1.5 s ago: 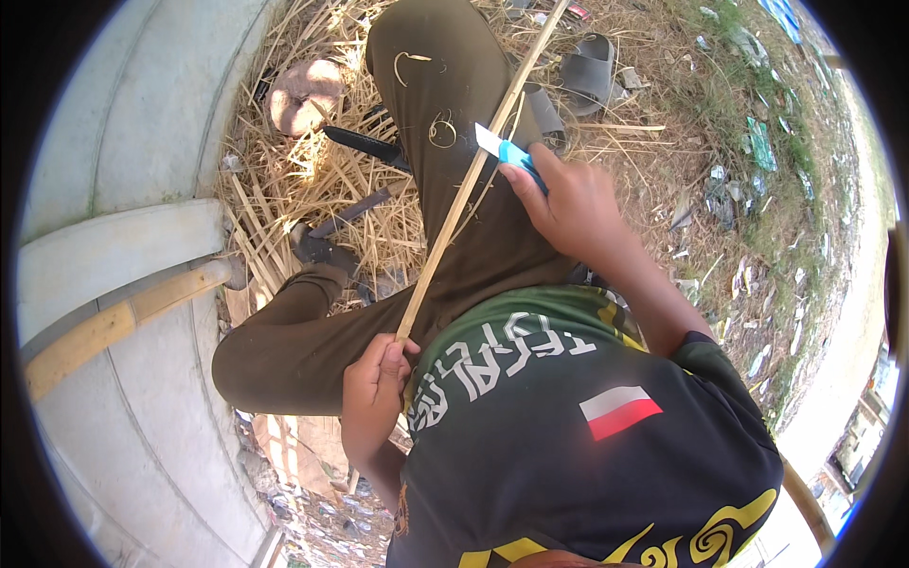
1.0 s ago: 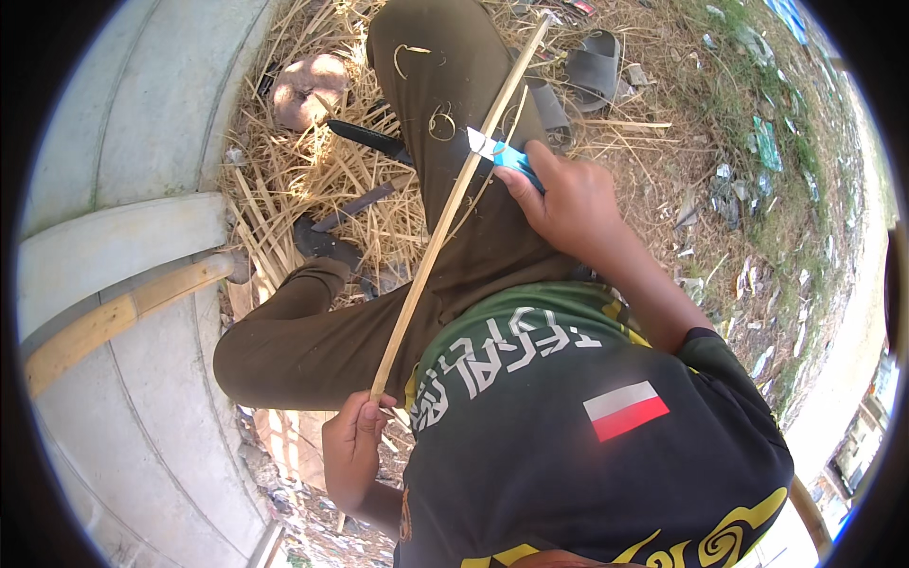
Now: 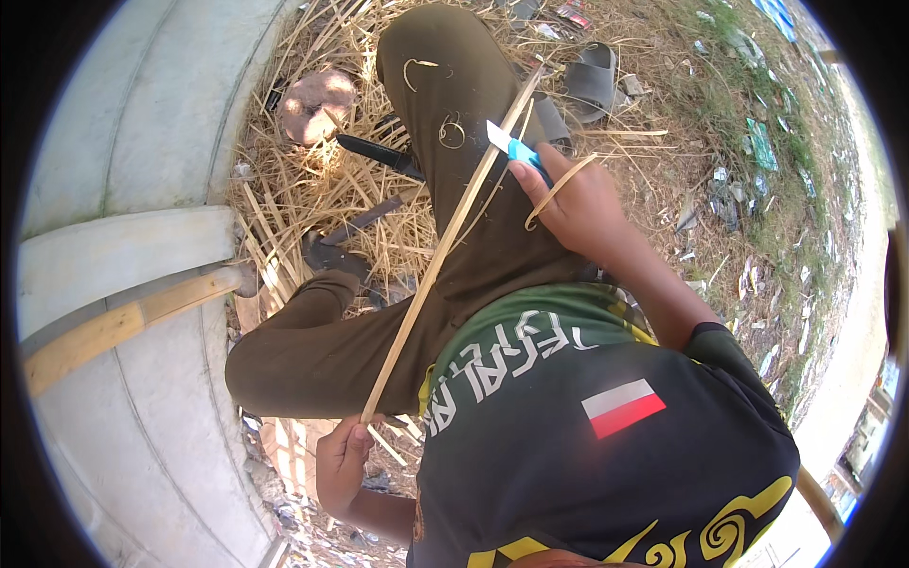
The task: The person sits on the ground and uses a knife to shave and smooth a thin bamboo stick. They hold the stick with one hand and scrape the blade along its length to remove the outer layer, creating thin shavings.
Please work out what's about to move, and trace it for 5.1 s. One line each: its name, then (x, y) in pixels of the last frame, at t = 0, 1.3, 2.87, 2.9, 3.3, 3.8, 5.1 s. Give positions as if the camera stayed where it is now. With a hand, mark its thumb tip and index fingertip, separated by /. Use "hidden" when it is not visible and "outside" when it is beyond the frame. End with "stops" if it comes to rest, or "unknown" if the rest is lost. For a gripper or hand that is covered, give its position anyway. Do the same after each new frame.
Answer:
thin bamboo stick: (443, 246) (317, 222) (214, 394) (220, 380) (516, 249) (454, 229) (295, 388)
blue utility knife: (518, 151) (558, 142) (541, 140) (541, 142) (539, 144) (529, 166) (544, 143)
left hand: (358, 427)/(377, 423) (345, 454)/(360, 440) (306, 531)/(310, 516) (311, 521)/(317, 507) (401, 414)/(407, 408) (378, 424)/(388, 416) (357, 555)/(353, 539)
right hand: (516, 171)/(543, 177) (541, 155)/(550, 171) (533, 155)/(546, 171) (537, 155)/(547, 170) (534, 161)/(552, 177) (523, 185)/(556, 188) (538, 154)/(552, 179)

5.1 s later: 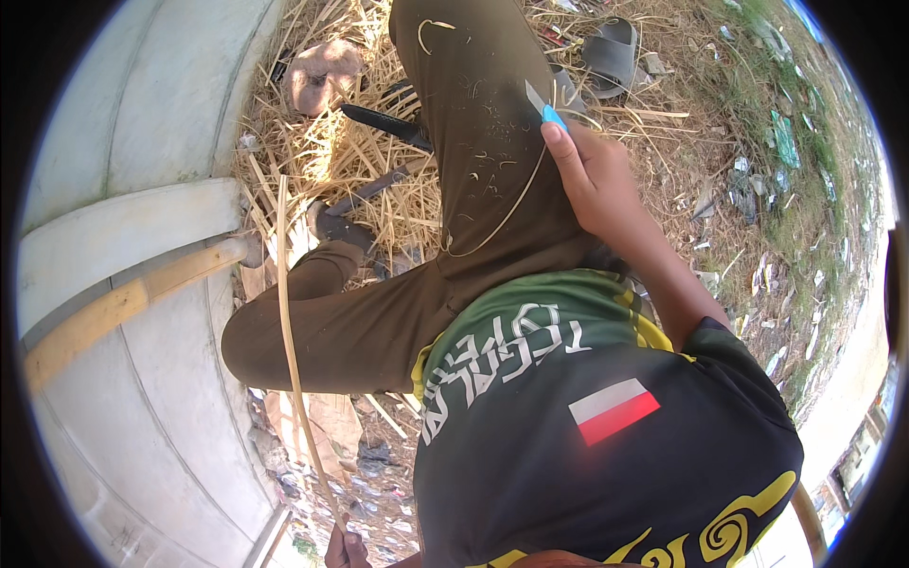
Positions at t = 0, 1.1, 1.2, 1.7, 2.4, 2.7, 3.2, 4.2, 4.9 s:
thin bamboo stick: (293, 362) (438, 267) (434, 275) (442, 246) (433, 255) (437, 254) (447, 250) (218, 378) (493, 164)
blue utility knife: (551, 116) (537, 118) (534, 119) (557, 116) (545, 121) (539, 124) (534, 121) (558, 110) (603, 56)
left hand: (348, 530)/(345, 513) (358, 472)/(357, 453) (356, 483)/(352, 465) (369, 459)/(376, 441) (361, 458)/(367, 438) (364, 459)/(372, 440) (363, 450)/(372, 432) (342, 510)/(351, 495) (434, 309)/(419, 274)
right hand: (544, 128)/(559, 155) (527, 137)/(558, 155) (525, 136)/(555, 153) (545, 133)/(547, 142) (536, 138)/(552, 149) (532, 141)/(554, 152) (527, 139)/(561, 156) (549, 120)/(560, 146) (558, 38)/(557, 51)

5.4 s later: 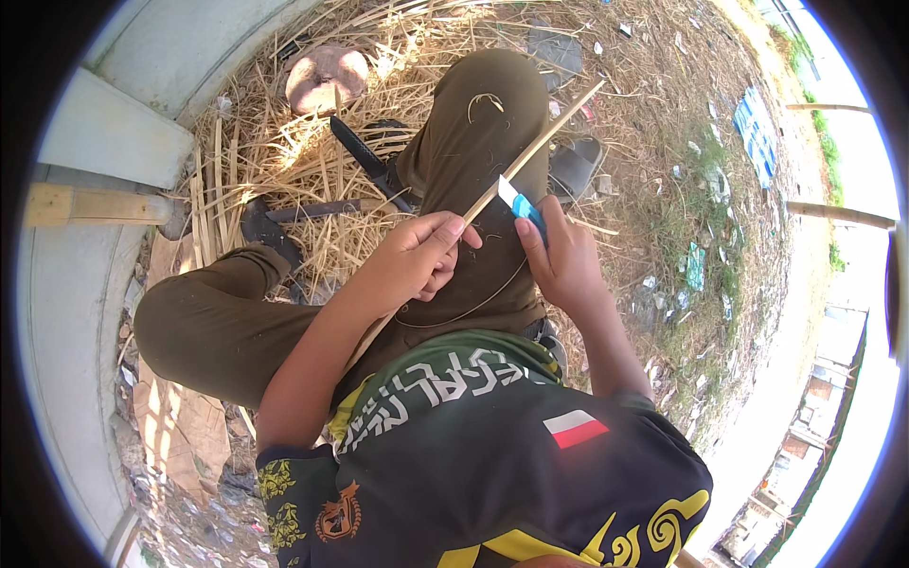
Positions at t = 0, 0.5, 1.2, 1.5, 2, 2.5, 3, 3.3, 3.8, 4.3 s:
thin bamboo stick: (480, 206) (467, 227) (452, 244) (436, 292) (442, 232) (457, 237) (449, 242) (430, 267) (418, 240) (446, 237)
blue utility knife: (524, 209) (516, 211) (515, 194) (526, 186) (512, 206) (508, 208) (498, 214) (530, 185) (516, 207) (508, 210)
left hand: (460, 220)/(470, 248) (451, 249)/(448, 277) (397, 337)/(390, 354) (361, 383)/(364, 400) (395, 307)/(401, 303) (417, 292)/(423, 299) (405, 308)/(410, 322) (364, 357)/(375, 360) (380, 323)/(390, 316) (397, 310)/(406, 309)
right hand: (518, 223)/(540, 224) (505, 223)/(531, 233) (504, 210)/(526, 227) (516, 202)/(529, 222) (504, 221)/(528, 231) (496, 225)/(527, 234) (484, 230)/(520, 238) (518, 201)/(531, 221) (510, 221)/(528, 229) (501, 227)/(527, 230)

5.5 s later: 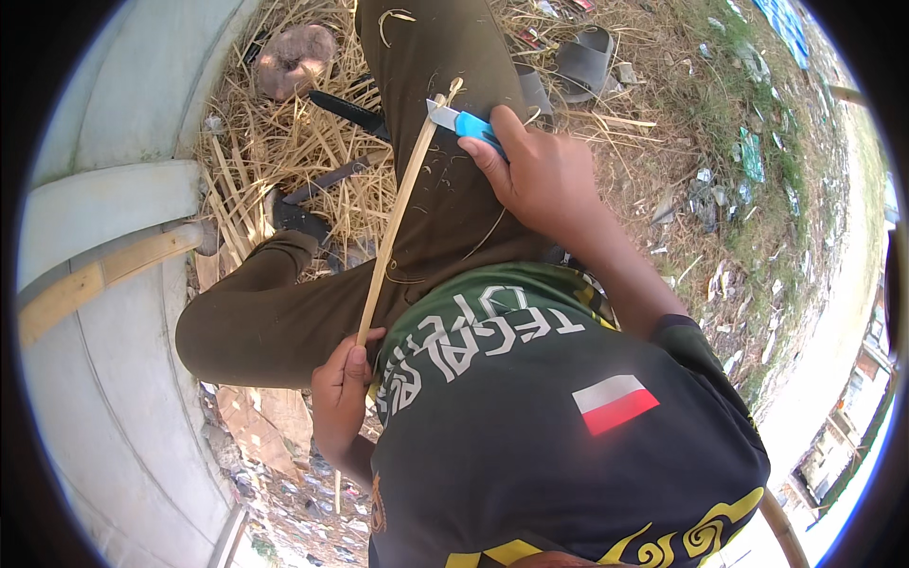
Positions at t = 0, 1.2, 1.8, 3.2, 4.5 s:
thin bamboo stick: (391, 234) (434, 157) (422, 196) (440, 163) (446, 107)
blue utility knife: (470, 126) (492, 113) (487, 113) (492, 116) (498, 99)
left hand: (356, 345)/(376, 335) (396, 247)/(399, 252) (378, 305)/(381, 304) (396, 260)/(400, 283) (409, 202)/(413, 235)
right hand: (466, 147)/(508, 143) (482, 132)/(523, 139) (478, 128)/(516, 137) (481, 135)/(520, 138) (491, 117)/(513, 125)

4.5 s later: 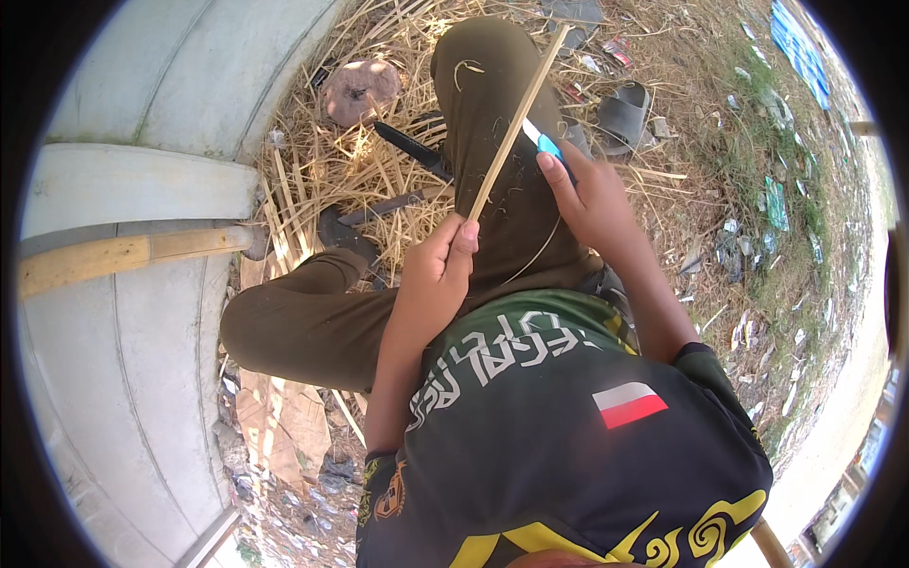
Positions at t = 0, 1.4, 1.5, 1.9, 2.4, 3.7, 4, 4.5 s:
thin bamboo stick: (504, 149) (490, 198) (484, 210) (423, 268) (511, 147) (479, 223) (444, 305) (490, 176)
blue utility knife: (547, 146) (527, 172) (527, 170) (549, 148) (534, 161) (525, 171) (538, 148) (553, 159)
left hand: (468, 227)/(468, 258) (457, 271)/(453, 298) (448, 290)/(443, 314) (398, 363)/(401, 383) (491, 207)/(487, 232) (442, 311)/(434, 333) (414, 384)/(415, 397) (449, 262)/(452, 276)
right hand: (541, 161)/(559, 170) (521, 186)/(557, 187) (521, 184)/(557, 186) (541, 163)/(562, 173) (529, 175)/(560, 182) (522, 186)/(555, 184) (534, 163)/(558, 172) (542, 173)/(557, 160)

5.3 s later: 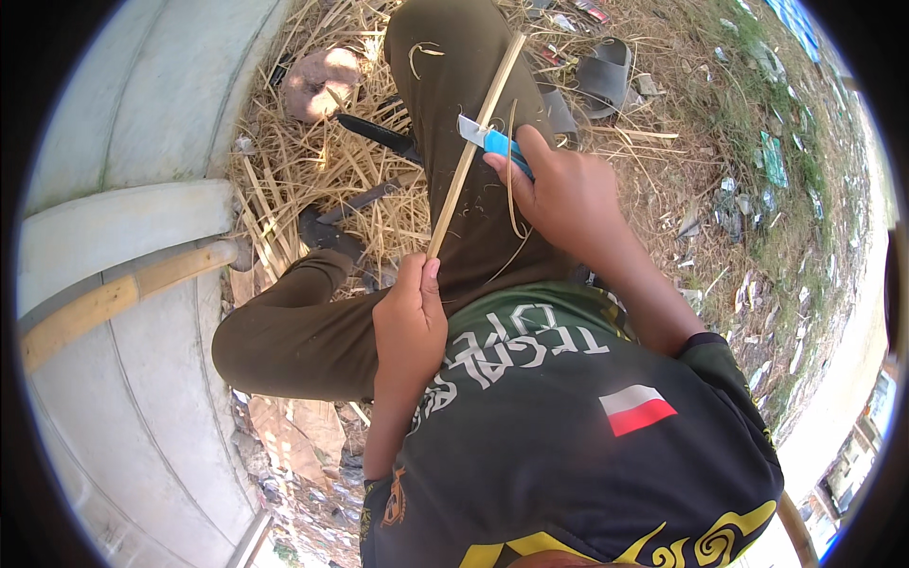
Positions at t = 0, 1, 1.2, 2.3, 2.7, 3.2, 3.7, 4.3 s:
thin bamboo stick: (463, 168) (449, 161) (469, 153) (427, 283) (467, 171) (479, 163) (446, 238) (439, 159)
blue utility knife: (497, 143) (529, 137) (510, 146) (521, 121) (515, 141) (514, 142) (508, 139) (514, 144)
left hand: (432, 262)/(432, 268) (428, 259)/(433, 267) (450, 235)/(446, 246) (395, 370)/(407, 372) (437, 254)/(445, 246) (448, 243)/(459, 246) (410, 335)/(421, 331) (419, 254)/(433, 263)
right hand: (490, 164)/(537, 167) (516, 155)/(531, 148) (504, 166)/(539, 160) (514, 136)/(538, 142) (507, 160)/(531, 150) (502, 164)/(546, 164) (500, 158)/(544, 162) (505, 166)/(537, 154)

